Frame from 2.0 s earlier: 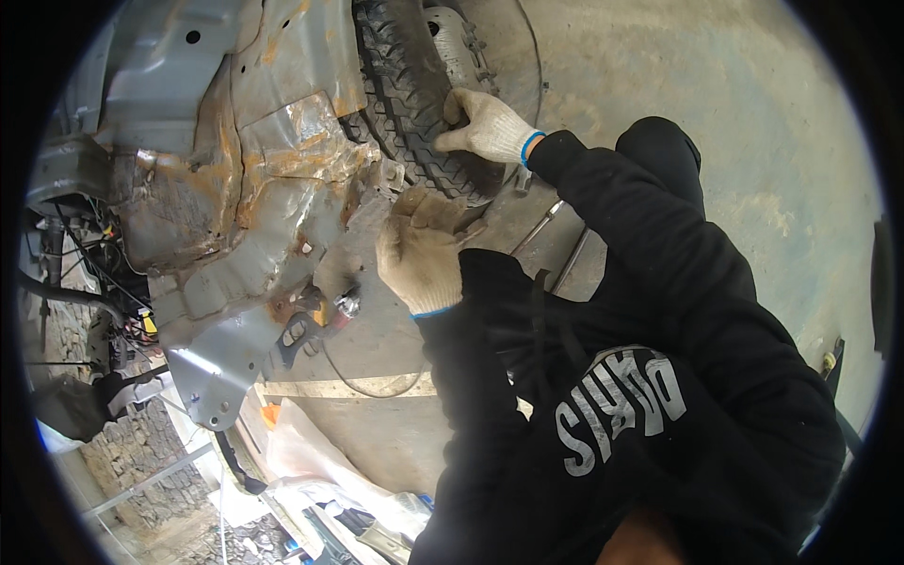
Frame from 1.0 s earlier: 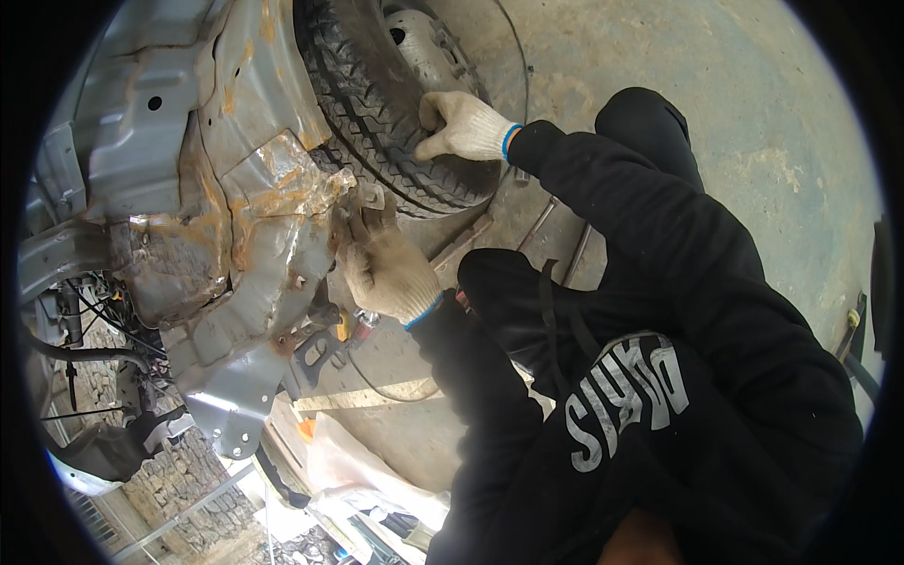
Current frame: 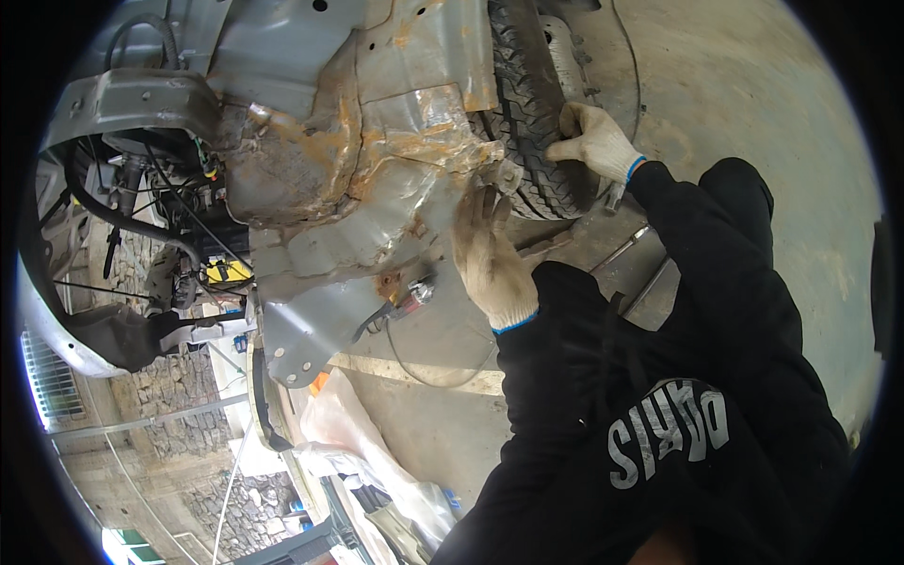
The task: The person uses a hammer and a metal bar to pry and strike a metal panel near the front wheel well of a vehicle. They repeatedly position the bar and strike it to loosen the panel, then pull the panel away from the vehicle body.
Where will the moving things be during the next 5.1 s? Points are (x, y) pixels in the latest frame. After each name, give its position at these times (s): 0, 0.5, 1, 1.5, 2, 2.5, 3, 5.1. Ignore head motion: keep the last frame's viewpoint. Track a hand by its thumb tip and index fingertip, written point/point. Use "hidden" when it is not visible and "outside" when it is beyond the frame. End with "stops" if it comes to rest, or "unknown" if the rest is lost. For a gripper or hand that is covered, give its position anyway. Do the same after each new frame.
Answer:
rusty gray metal body panel: (384, 215) (373, 231) (351, 264) stops
left hand: (479, 229)/(463, 185) (414, 302)/(385, 250) (461, 265)/(405, 231) (291, 387)/(268, 367) (246, 277)/(252, 259) (274, 273)/(272, 258) (272, 232)/(272, 228) (251, 191)/(247, 183)
right hand: (551, 152)/(566, 132) (550, 147)/(561, 127) (553, 148)/(565, 127) (570, 156)/(581, 127) (531, 168)/(538, 148) (528, 152)/(538, 149) (459, 276)/(417, 263) (549, 330)/(566, 322)

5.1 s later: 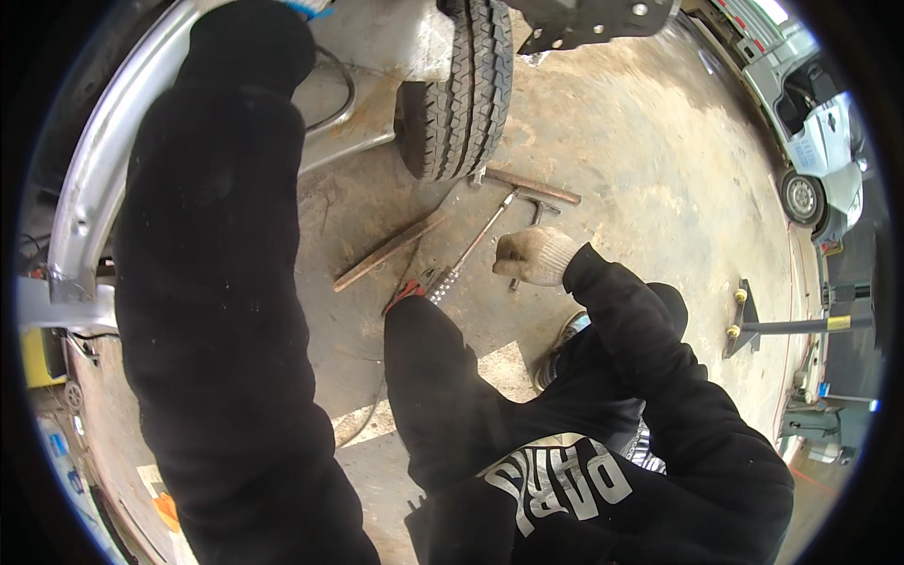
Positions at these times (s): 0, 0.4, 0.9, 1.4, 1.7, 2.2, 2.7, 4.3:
rusty gray metal body panel: (593, 20) (593, 20) (593, 20) (593, 20) (593, 20) (593, 20) (593, 20) (552, 3)
left hand: outside outside outside outside outside outside outside (454, 86)/(458, 87)
right hand: (503, 268)/(508, 262) (489, 240)/(491, 239) (460, 314)/(467, 299) (475, 323)/(486, 308) (477, 329)/(483, 315) (464, 331)/(465, 321) (461, 285)/(456, 272) (455, 38)/(410, 49)

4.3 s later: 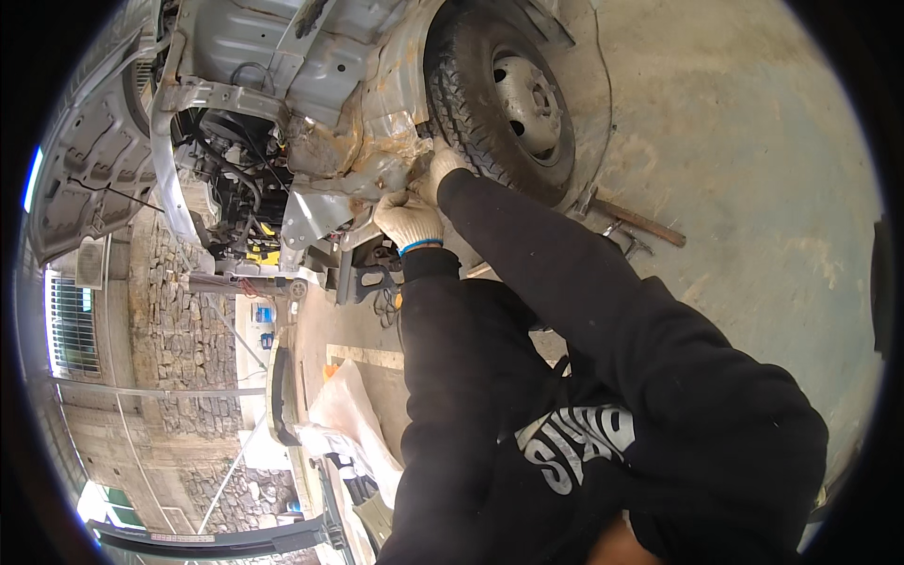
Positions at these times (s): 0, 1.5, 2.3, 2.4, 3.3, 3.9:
left hand: (407, 199)/(412, 197) (519, 244)/(510, 240) (519, 240)/(515, 231) (520, 239)/(516, 231) (516, 247)/(514, 241) (515, 250)/(509, 241)
right hand: (423, 151)/(420, 154) (467, 151)/(454, 154) (470, 133)/(472, 129) (470, 135)/(477, 128) (459, 144)/(467, 123) (341, 71)/(344, 17)

